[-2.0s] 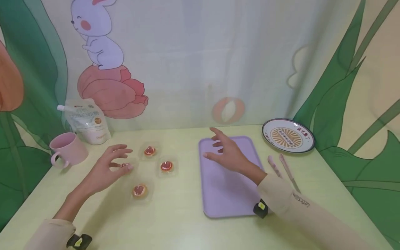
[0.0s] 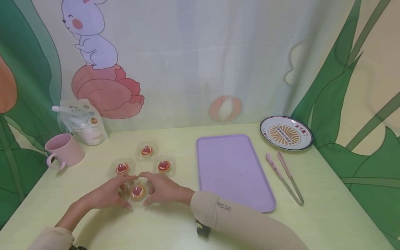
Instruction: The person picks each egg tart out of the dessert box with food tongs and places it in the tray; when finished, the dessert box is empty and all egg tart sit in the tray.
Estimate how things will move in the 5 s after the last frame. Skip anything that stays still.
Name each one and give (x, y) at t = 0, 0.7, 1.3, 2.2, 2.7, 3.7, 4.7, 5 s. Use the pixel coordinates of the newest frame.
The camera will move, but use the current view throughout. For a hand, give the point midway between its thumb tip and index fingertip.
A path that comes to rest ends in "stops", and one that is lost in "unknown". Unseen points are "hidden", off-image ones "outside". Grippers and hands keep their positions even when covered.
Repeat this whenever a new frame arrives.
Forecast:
egg tart in clear plastic box base: (138, 193) (137, 184) (137, 181) (141, 174) (143, 175) (142, 178) (135, 193) (132, 194)
clear plastic dome lid: (138, 191) (137, 182) (137, 179) (141, 172) (142, 173) (145, 159) (159, 190) (160, 194)
left hand: (142, 186) (141, 178) (142, 175) (147, 170) (149, 171) (141, 169) (137, 185) (135, 188)
right hand: (145, 185) (145, 176) (146, 173) (140, 172) (140, 173) (147, 159) (158, 185) (160, 189)

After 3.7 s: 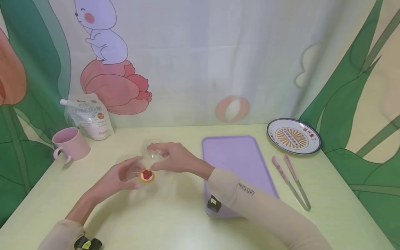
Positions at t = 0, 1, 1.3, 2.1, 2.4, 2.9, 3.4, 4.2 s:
egg tart in clear plastic box base: (147, 176) (139, 190) (137, 191) stops
clear plastic dome lid: (152, 157) (164, 188) (165, 193) stops
left hand: (146, 167) (141, 182) (140, 185) (141, 186) (141, 185) (132, 175) (156, 162) (166, 159)
right hand: (154, 156) (164, 183) (165, 188) (168, 190) (168, 189) (174, 163) (176, 158) (174, 160)

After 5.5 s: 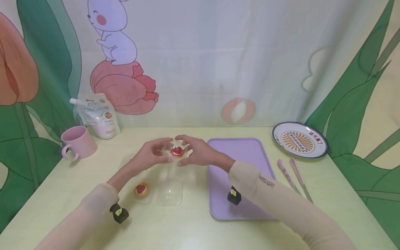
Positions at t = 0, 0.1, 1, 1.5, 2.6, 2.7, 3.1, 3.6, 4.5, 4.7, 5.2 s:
egg tart in clear plastic box base: (177, 152) (177, 152) (177, 156) (176, 159) (172, 159) (170, 161) (167, 162) (169, 168) stops
clear plastic dome lid: (177, 149) (177, 149) (176, 152) (177, 147) (174, 139) (174, 140) (186, 140) (186, 149) (190, 164) stops
left hand: (176, 147) (176, 147) (177, 152) (174, 150) (173, 155) (173, 156) (170, 158) (170, 164) stops
right hand: (178, 150) (177, 149) (174, 152) (175, 147) (179, 138) (179, 139) (186, 139) (187, 145) (193, 162) (193, 164) (193, 166)

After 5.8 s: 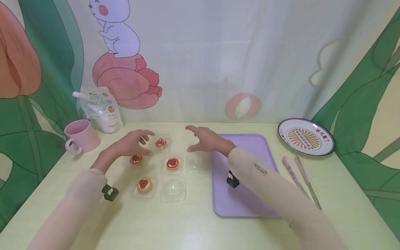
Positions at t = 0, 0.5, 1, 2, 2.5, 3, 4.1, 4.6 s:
egg tart in clear plastic box base: (161, 144) (161, 144) (161, 143) (162, 142) (162, 131) (168, 130) (174, 134) (177, 138)
clear plastic dome lid: (161, 142) (161, 142) (160, 141) (162, 139) (162, 129) (168, 128) (172, 132) (171, 133)
left hand: (158, 143) (159, 137) (162, 139) (164, 137) (165, 129) (168, 127) (175, 131) (175, 134)
right hand: (187, 138) (172, 135) (167, 138) (166, 138) (169, 128) (168, 127) (169, 134) (172, 134)

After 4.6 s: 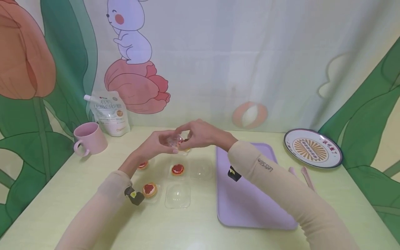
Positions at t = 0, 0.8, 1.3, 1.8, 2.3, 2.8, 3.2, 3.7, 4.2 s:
egg tart in clear plastic box base: (184, 144) (168, 135) (164, 137) (166, 143) stops
clear plastic dome lid: (178, 139) (185, 129) (190, 131) (189, 134) (188, 137) (197, 140) (191, 145) (186, 147) (187, 146)
left hand: (182, 140) (167, 132) (165, 133) (166, 139) (166, 140) (168, 142) (169, 143) (169, 143) (163, 139)
right hand: (179, 141) (184, 129) (189, 133) (189, 134) (188, 136) (196, 139) (193, 143) (188, 146) (189, 142)

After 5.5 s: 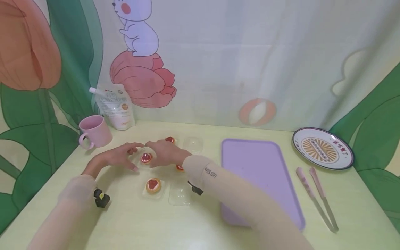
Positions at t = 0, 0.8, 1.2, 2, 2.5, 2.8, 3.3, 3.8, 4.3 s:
egg tart in clear plastic box base: (146, 158) (144, 153) (148, 148) (159, 143) (161, 143) (161, 144) (161, 145) (160, 146) (161, 153)
clear plastic dome lid: (146, 156) (144, 151) (148, 146) (159, 141) stops
left hand: (147, 155) (146, 149) (150, 146) (162, 139) (161, 140) (162, 141) (162, 141) stops
right hand: (152, 153) (149, 149) (151, 144) (157, 142) (156, 145) stops

